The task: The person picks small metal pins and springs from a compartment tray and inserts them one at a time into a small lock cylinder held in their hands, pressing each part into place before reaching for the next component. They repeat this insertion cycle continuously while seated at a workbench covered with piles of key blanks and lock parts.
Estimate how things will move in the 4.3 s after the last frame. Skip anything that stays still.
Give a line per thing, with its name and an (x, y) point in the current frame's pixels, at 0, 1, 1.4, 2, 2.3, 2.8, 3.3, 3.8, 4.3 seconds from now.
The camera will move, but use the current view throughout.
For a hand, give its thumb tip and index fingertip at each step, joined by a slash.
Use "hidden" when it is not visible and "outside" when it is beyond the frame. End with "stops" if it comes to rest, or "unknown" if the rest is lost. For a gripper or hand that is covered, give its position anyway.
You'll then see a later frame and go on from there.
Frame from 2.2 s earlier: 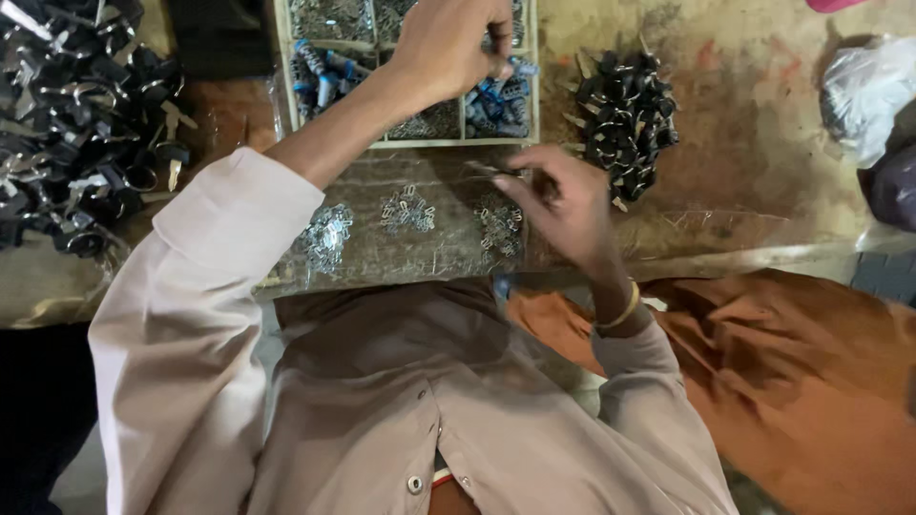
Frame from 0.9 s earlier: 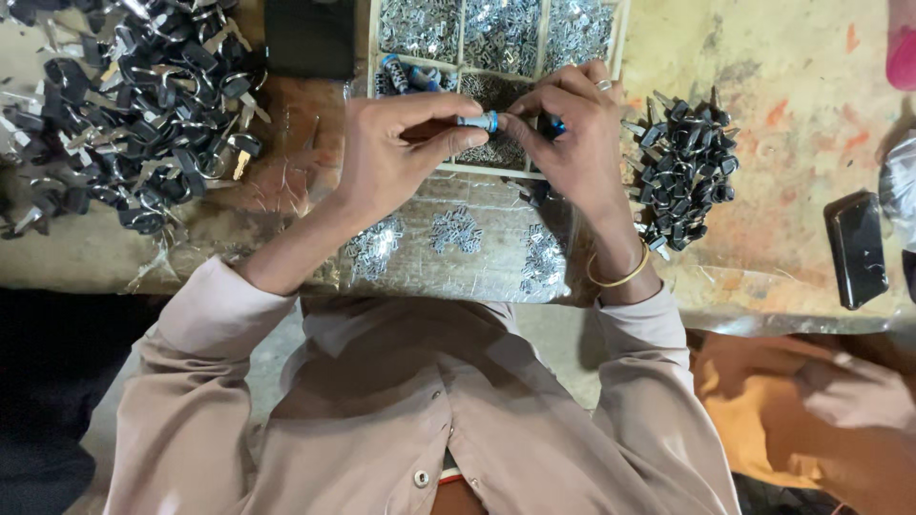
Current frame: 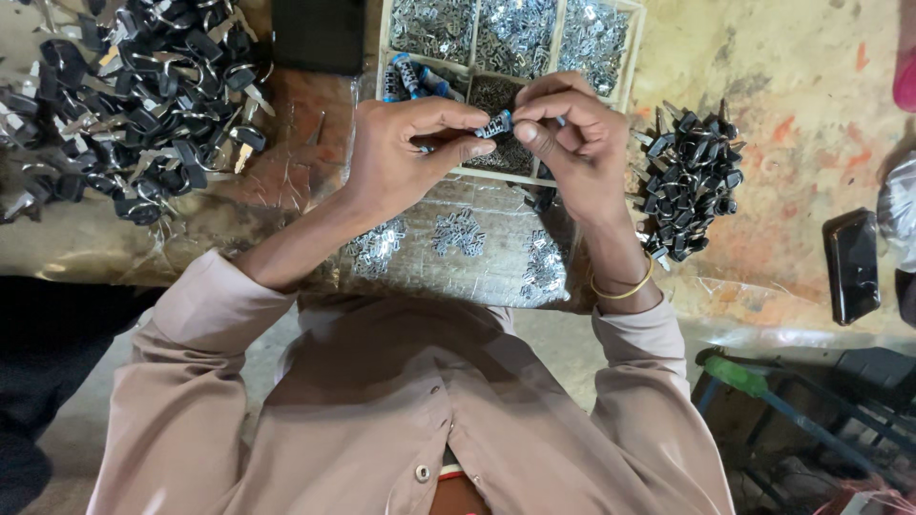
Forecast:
right hand: (517, 130)/(521, 116) (517, 126)/(523, 113) (532, 119)/(538, 107) (508, 134)/(500, 124) (509, 135)/(503, 124) (528, 129)/(527, 107) (519, 124)/(522, 113) (503, 133)/(505, 120) (522, 127)/(527, 112)

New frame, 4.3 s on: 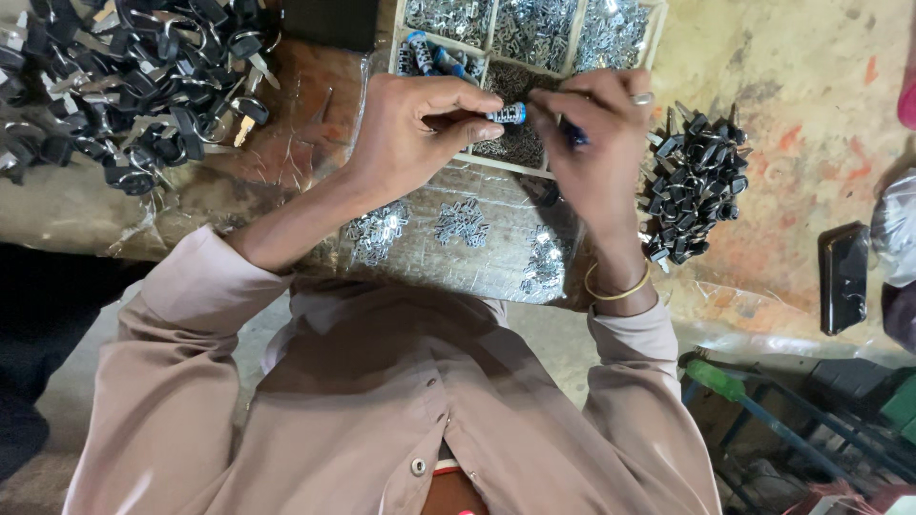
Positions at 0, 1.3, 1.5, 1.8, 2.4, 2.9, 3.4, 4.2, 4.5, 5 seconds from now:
right hand: (529, 118)/(535, 103) (508, 114)/(510, 106) (506, 118)/(511, 107) (506, 115)/(509, 103) (525, 118)/(534, 109) (517, 119)/(516, 109) (529, 114)/(526, 97) (520, 117)/(523, 103) (526, 126)/(516, 95) (550, 201)/(561, 186)

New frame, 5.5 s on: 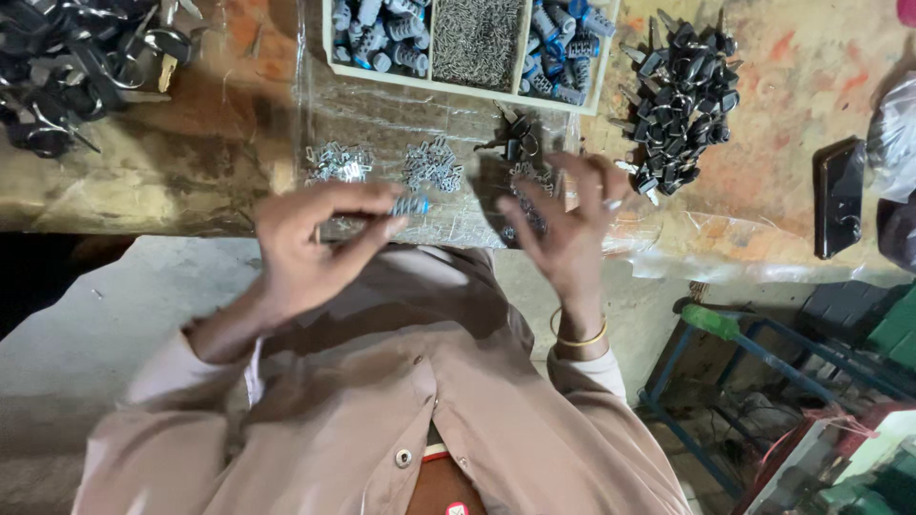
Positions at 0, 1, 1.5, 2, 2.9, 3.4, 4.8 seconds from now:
grey lock cylinder with blue end: (409, 206) (415, 236) (423, 230) (426, 233) (430, 226) (435, 228) (427, 233)
left hand: (397, 216)/(387, 198) (405, 250)/(400, 229) (414, 246)/(409, 226) (416, 249)/(412, 230) (422, 244)/(415, 224) (421, 247)/(419, 226) (420, 249)/(411, 231)
right hand: (503, 203)/(519, 183) (466, 272)/(467, 266) (446, 247)/(448, 215) (454, 246)/(454, 222) (445, 239)/(449, 230) (446, 239)/(459, 231) (470, 244)/(469, 239)

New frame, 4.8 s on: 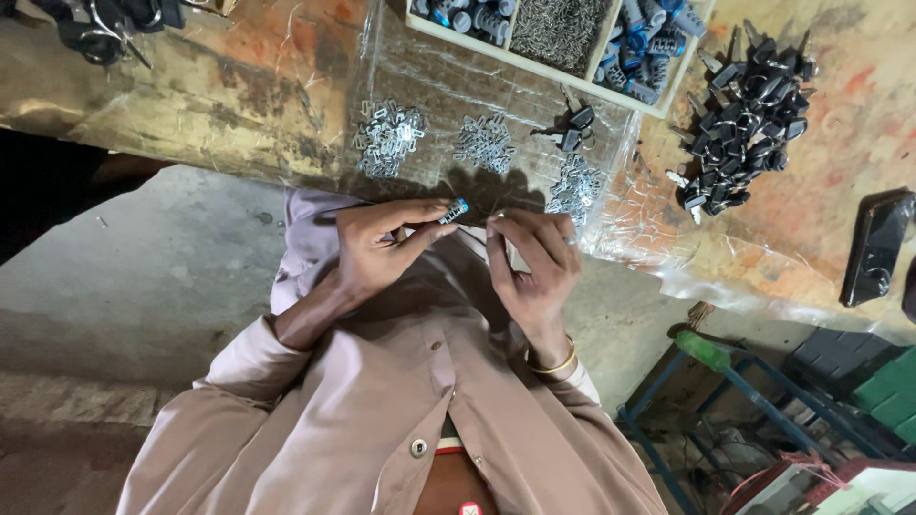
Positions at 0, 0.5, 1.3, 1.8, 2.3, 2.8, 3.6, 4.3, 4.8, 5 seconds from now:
grey lock cylinder with blue end: (454, 212) (459, 212) (456, 236) (435, 214) (444, 211) (455, 214) (435, 209) (435, 207) (446, 207) (449, 208)
left hand: (444, 227)/(439, 208) (439, 226)/(442, 206) (440, 247)/(439, 232) (426, 227)/(420, 209) (431, 226)/(426, 207) (437, 227)/(440, 208) (426, 224)/(420, 205) (427, 223)/(419, 203) (435, 224)/(433, 201) (434, 223)/(433, 204)
right hand: (496, 230)/(497, 225) (468, 228)/(482, 206) (517, 241)/(534, 230) (488, 243)/(520, 207) (486, 243)/(492, 234) (463, 230)/(481, 212) (455, 214)/(456, 191) (465, 238)/(466, 232) (457, 223)/(465, 212) (454, 224)/(470, 208)

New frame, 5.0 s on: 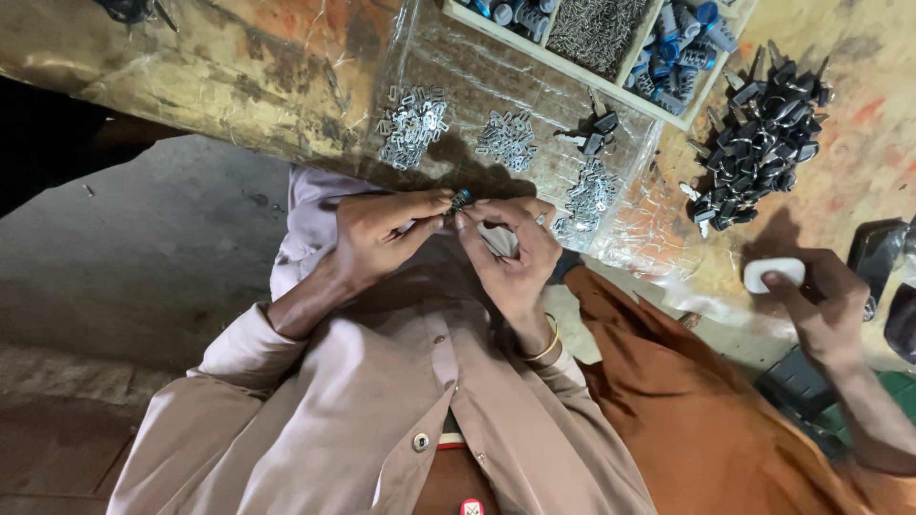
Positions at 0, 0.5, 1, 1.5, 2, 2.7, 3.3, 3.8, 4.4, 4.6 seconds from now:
grey lock cylinder with blue end: (458, 202) (415, 189) (445, 201) (465, 203) (448, 204) (457, 212) (508, 234) hidden hidden hidden
black-headed keys on a ring: (597, 130) (597, 130) (597, 130) (597, 130) (597, 130) (559, 210) hidden hidden hidden hidden
white earbud case: (774, 275) (774, 275) (774, 275) (774, 275) (774, 275) (774, 275) (774, 275) (756, 257) (746, 248) (761, 249)
left hand: (441, 216)/(442, 197) (411, 208)/(401, 187) (434, 217)/(431, 193) (450, 222)/(451, 200) (451, 242)/(468, 230) (445, 207)/(461, 199) (469, 240)/(461, 211) (466, 221)/(461, 203) (461, 225)/(461, 212) (460, 223)/(460, 211)
right hand: (463, 219)/(481, 203) (454, 183)/(462, 144) (479, 226)/(483, 221) (467, 220)/(496, 196) (481, 239)/(496, 214) (531, 217)/(549, 199) (552, 234)/(539, 218) outside (718, 250)/(742, 237) (751, 251)/(767, 241)

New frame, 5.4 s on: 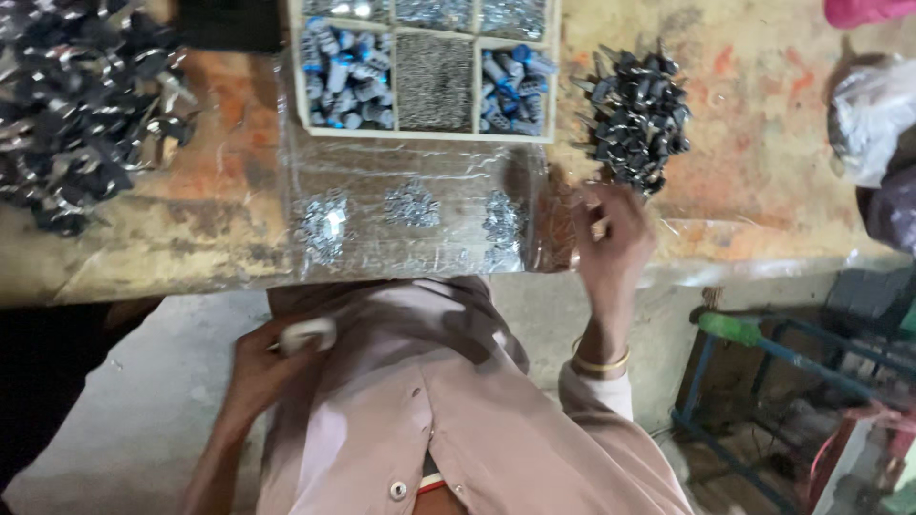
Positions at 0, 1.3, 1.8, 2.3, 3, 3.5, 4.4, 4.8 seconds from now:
grey lock cylinder with blue end: hidden hidden hidden (469, 86) (427, 92) (435, 79) (429, 90) (428, 102)
left hand: (321, 337)/(314, 312) (292, 403)/(300, 369) (282, 406)/(298, 373) (282, 332)/(293, 300) (416, 110)/(417, 75) (427, 96)/(429, 59) (421, 112)/(416, 73) (427, 117)/(418, 89)
right hand: (578, 204)/(582, 188) (499, 160)/(504, 148) (492, 90)/(498, 61) (479, 102)/(481, 84) (463, 69)/(461, 42) outside (467, 77)/(465, 55) (451, 102)/(464, 37)

